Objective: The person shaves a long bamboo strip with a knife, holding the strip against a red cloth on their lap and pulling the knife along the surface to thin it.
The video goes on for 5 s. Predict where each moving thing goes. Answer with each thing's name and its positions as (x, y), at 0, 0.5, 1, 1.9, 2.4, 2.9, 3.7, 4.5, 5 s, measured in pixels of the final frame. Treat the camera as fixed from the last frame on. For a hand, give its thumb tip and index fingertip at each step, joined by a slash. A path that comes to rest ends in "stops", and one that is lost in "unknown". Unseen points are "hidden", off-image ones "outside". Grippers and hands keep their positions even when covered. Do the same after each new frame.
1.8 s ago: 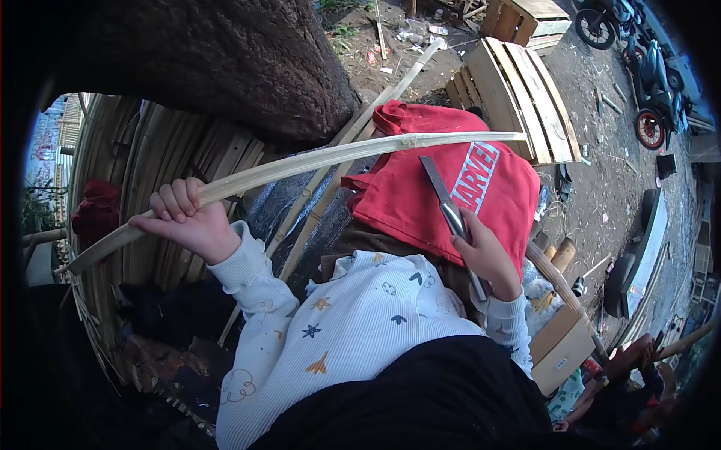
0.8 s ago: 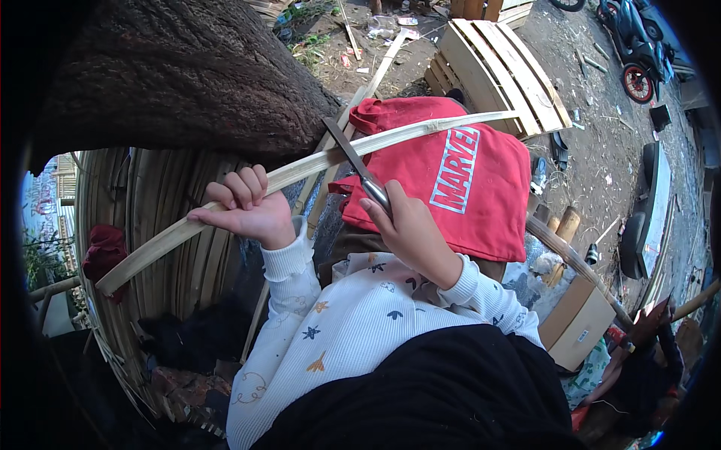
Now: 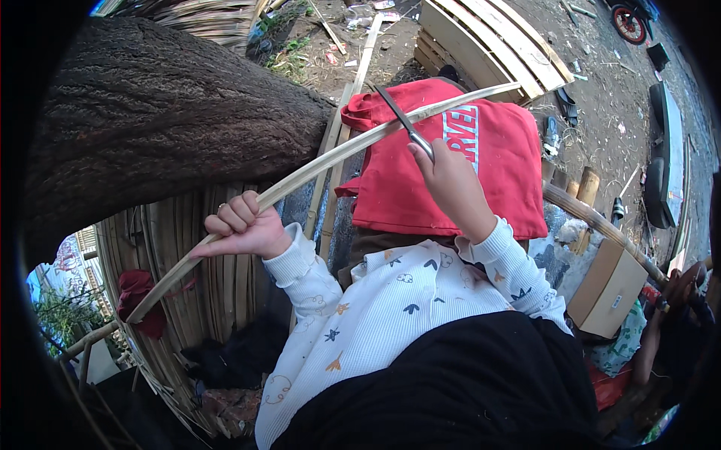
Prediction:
long pale bamboo strip: (322, 162) (332, 162) (345, 163) (333, 168) (328, 169) (335, 169) (327, 169) (340, 161) (342, 159)
metal-handled knife: (412, 133) (399, 140) (430, 136) (423, 144) (428, 143) (437, 136) (427, 135) (387, 170) (397, 168)
left hand: (190, 254)/(229, 229) (208, 227)/(253, 215) (224, 220)/(270, 208) (203, 235)/(248, 223) (198, 238)/(242, 225) (211, 230)/(255, 219) (189, 251)/(232, 235) (212, 221)/(256, 210) (213, 219)/(258, 209)
right hand: (408, 151)/(431, 158) (401, 155)/(424, 163) (428, 148)/(449, 158) (424, 157)/(445, 166) (422, 157)/(443, 163) (433, 148)/(453, 159) (423, 148)/(445, 152) (393, 188)/(415, 183) (400, 184)/(422, 182)

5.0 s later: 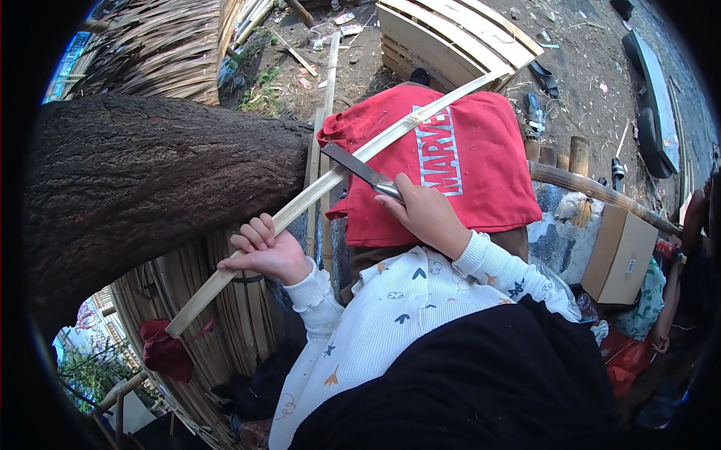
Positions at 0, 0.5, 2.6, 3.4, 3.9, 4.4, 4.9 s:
long pale bamboo strip: (322, 186) (321, 186) (331, 178) (252, 217) (260, 222) (259, 200) (272, 205)
metal-handled knife: (377, 182) (378, 183) (378, 182) (391, 171) (391, 175) (378, 201) (370, 214)
left hand: (214, 265)/(253, 248) (213, 264)/(252, 249) (205, 265)/(244, 247) (170, 334)/(157, 285) (145, 326)/(161, 305) (164, 411)/(172, 393) (175, 358)/(192, 329)
right hand: (383, 198)/(405, 191) (383, 199)/(405, 191) (384, 199)/(404, 189) (391, 181)/(412, 185) (391, 187)/(411, 190) (386, 212)/(405, 203) (380, 225)/(397, 213)

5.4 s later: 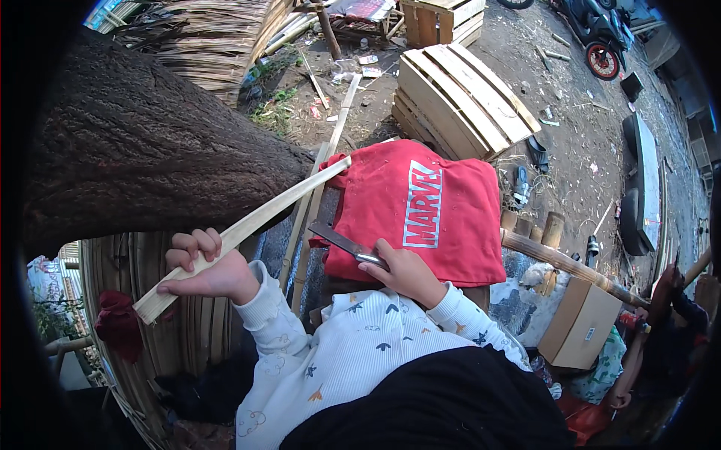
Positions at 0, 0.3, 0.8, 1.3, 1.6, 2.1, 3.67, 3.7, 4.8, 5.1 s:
long pale bamboo strip: (254, 222) (290, 186) (286, 185) (300, 191) (314, 188) (297, 180) (306, 107) (304, 106) (333, 110) (318, 111)
metal-handled knife: (359, 252) (377, 232) (369, 155) (337, 174) (346, 177) (400, 161) (401, 169) (400, 168) (358, 120) (374, 94)
left hand: (154, 289)/(190, 261) (230, 193)/(258, 198) (231, 196)/(259, 200) (248, 197)/(274, 213) (272, 189)/(292, 203) (240, 171)/(267, 199) (266, 53)/(273, 92) (262, 51)/(270, 89) (299, 63)/(307, 102) (280, 63)/(289, 102)
right hand: (364, 265)/(380, 255) (380, 241)/(388, 239) (367, 171)/(364, 190) (341, 187)/(347, 201) (349, 189)/(360, 205) (404, 168)/(401, 191) (402, 179)/(405, 199) (401, 179)/(404, 200) (361, 132)/(355, 156) (381, 107)/(371, 136)

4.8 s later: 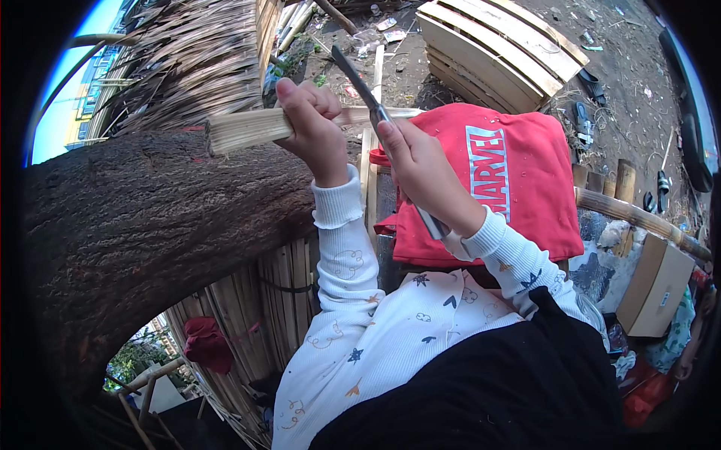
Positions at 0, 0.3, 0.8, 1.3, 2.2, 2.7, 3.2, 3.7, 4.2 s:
long pale bamboo strip: (342, 116) (327, 122) (296, 112) (335, 126) (346, 123) (318, 122) (306, 121) (303, 122) (310, 109)
metal-handled knife: (377, 112) (382, 80) (377, 122) (375, 112) (397, 77) (398, 129) (408, 105) (414, 76) (412, 111)
left hand: (280, 82)/(311, 116) (260, 91)/(292, 123) (284, 75)/(321, 104) (271, 99)/(301, 128) (287, 88)/(318, 121) (311, 83)/(345, 107) (297, 87)/(333, 113) (287, 87)/(324, 110) (290, 74)/(332, 94)
right hand: (384, 127)/(389, 150) (394, 95)/(397, 127) (390, 115)/(398, 141) (380, 119)/(393, 143) (389, 102)/(396, 126) (401, 134)/(407, 148) (411, 116)/(418, 138) (418, 96)/(416, 117) (411, 122)/(416, 140)

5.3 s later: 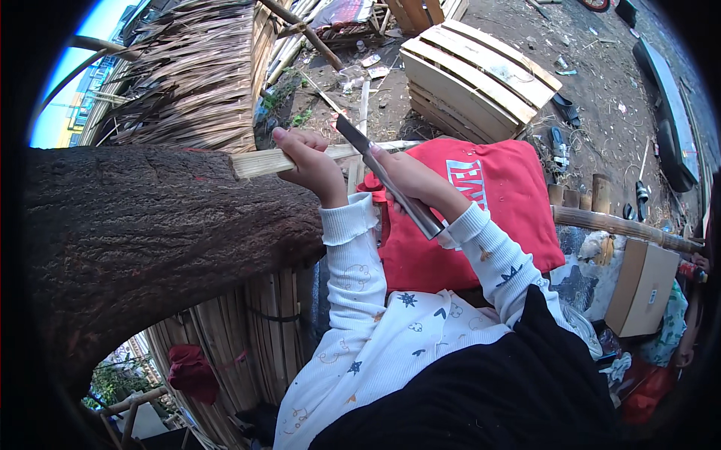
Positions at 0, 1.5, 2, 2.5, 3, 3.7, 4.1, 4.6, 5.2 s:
long pale bamboo strip: (333, 153) (338, 161) (332, 156) (337, 154) (353, 163) (352, 181) (357, 181) (345, 182) (350, 166)
metal-handled knife: (374, 160) (383, 169) (373, 172) (382, 167) (412, 168) (408, 179) (408, 180) (389, 160) (409, 156)
left hand: (275, 126)/(305, 148) (286, 148)/(306, 174) (278, 129)/(301, 162) (283, 127)/(305, 158) (315, 226)/(263, 173) (254, 209)/(279, 184) (271, 214)/(305, 183) (256, 220)/(300, 203) (266, 190)/(305, 178)
right hand: (376, 143)/(383, 177) (383, 179)/(399, 194) (371, 179)/(390, 193) (378, 176)/(392, 190) (405, 174)/(415, 193) (404, 188)/(422, 196) (405, 187)/(423, 195) (386, 193)/(395, 186) (426, 160)/(407, 191)

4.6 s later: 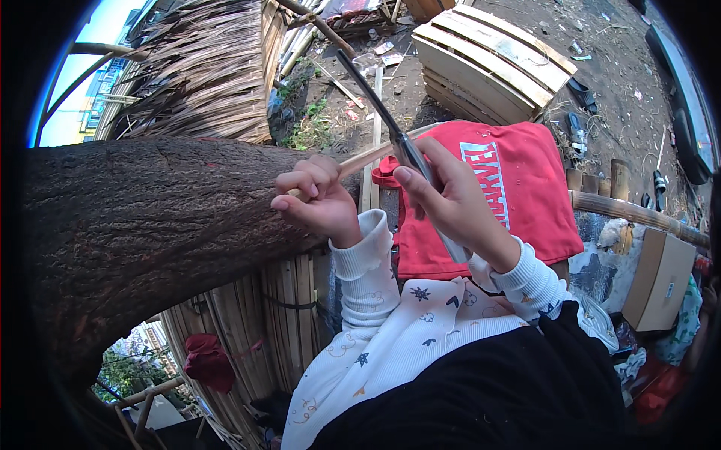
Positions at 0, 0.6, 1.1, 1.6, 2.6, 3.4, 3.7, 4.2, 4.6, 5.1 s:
long pale bamboo strip: (355, 163) (359, 146) (375, 132) (389, 126) (352, 144) (351, 144) (366, 147) (371, 139) (380, 128) (353, 138)
metal-handled knife: (400, 141) (420, 135) (401, 135) (406, 142) (438, 162) (394, 116) (393, 161) (405, 147) (427, 149) (487, 53)
left hand: (264, 203)/(310, 186) (272, 171)/(314, 160) (284, 145)/(329, 141) (303, 122)/(347, 125) (276, 158)/(317, 154) (265, 168)/(308, 161) (285, 157)/(325, 156) (296, 151)/(339, 151) (299, 130)/(341, 135) (259, 161)/(301, 158)
right hand: (398, 173)/(408, 167) (437, 139)/(420, 172) (411, 139)/(411, 169) (414, 136)/(415, 162) (435, 151)/(446, 182) (401, 116)/(406, 161) (397, 158)/(402, 180) (412, 144)/(422, 171) (427, 147)/(442, 168) (543, 63)/(462, 99)

